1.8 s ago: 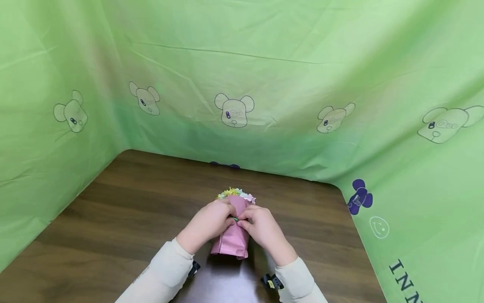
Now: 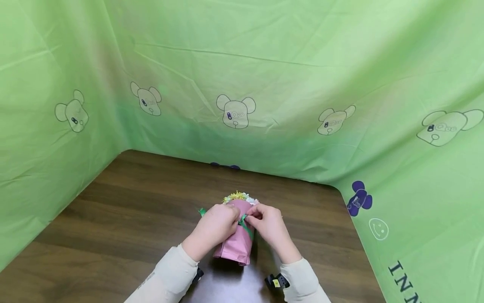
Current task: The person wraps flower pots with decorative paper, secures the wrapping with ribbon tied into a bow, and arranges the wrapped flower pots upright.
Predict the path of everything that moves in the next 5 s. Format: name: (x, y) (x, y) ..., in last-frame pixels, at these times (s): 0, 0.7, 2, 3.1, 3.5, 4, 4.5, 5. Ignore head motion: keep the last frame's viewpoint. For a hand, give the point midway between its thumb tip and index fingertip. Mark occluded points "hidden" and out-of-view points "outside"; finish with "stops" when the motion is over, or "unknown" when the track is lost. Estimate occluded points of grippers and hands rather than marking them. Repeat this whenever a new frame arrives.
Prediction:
left hand: (237, 223) (236, 221) (238, 223) (235, 222) (234, 221) (229, 221) (222, 221) (216, 220)
right hand: (252, 218) (246, 225) (260, 217) (266, 225) (269, 225) (277, 227) (284, 233) (287, 236)

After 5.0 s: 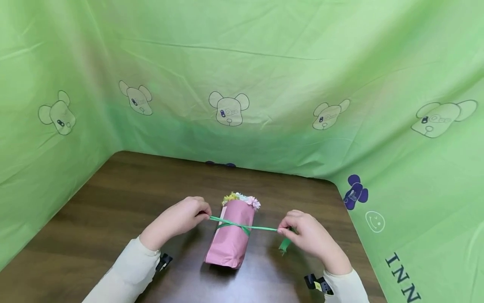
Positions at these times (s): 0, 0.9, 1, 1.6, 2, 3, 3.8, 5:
flower pot wrapped in pink paper: (233, 231) (234, 231) (235, 231) (239, 230) stops
left hand: (212, 221) (211, 223) (211, 223) (215, 226) (227, 228) (231, 225) (224, 224) (224, 222)
right hand: (285, 234) (290, 234) (292, 234) (296, 236) (278, 234) (277, 234) (289, 230) (279, 214)

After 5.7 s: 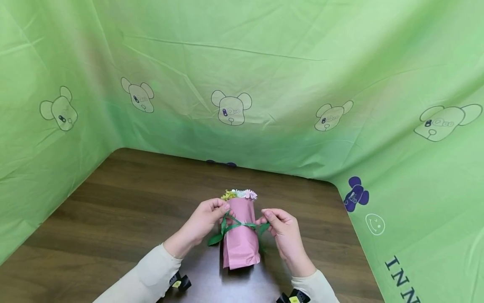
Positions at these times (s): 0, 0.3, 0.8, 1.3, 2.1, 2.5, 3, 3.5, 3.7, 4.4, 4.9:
green ribbon: (240, 224) (242, 223) (243, 223) (246, 222) (247, 220) (251, 218) (250, 219) (247, 219) (248, 218) (245, 218) (244, 216)
left hand: (235, 211) (238, 214) (244, 213) (249, 212) (252, 215) (253, 218) (249, 220) (248, 216) (248, 216) (247, 214) (243, 213)
right hand: (269, 213) (267, 213) (265, 209) (264, 207) (254, 215) (260, 210) (256, 212) (250, 225) (250, 223) (256, 214) (260, 213)

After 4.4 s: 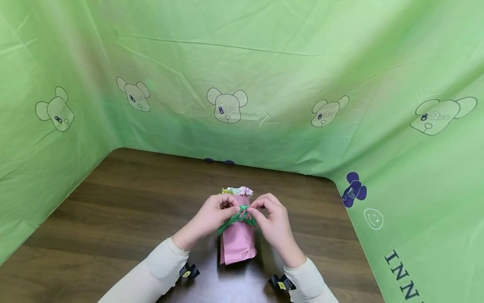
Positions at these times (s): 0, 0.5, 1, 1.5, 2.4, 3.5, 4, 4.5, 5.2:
left hand: (244, 211) (240, 210) (241, 210) (237, 210) (232, 209) (226, 210) (223, 210) stops
right hand: (253, 211) (257, 210) (256, 209) (260, 212) (264, 213) (269, 216) (269, 218) stops

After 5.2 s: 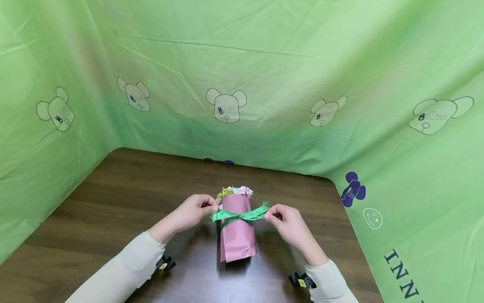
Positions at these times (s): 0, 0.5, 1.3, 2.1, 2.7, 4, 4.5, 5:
flower pot wrapped in pink paper: (237, 224) (237, 224) (237, 224) (235, 225) (235, 224) (243, 200) (241, 207) (240, 212)
green ribbon: (239, 216) (239, 217) (238, 218) (239, 219) (239, 218) (240, 219) (238, 226) (236, 231)
left hand: (221, 212) (220, 213) (217, 216) (226, 223) (231, 227) (231, 201) (223, 210) (224, 213)
right hand: (271, 219) (272, 220) (271, 224) (262, 213) (252, 224) (255, 203) (256, 208) (253, 214)

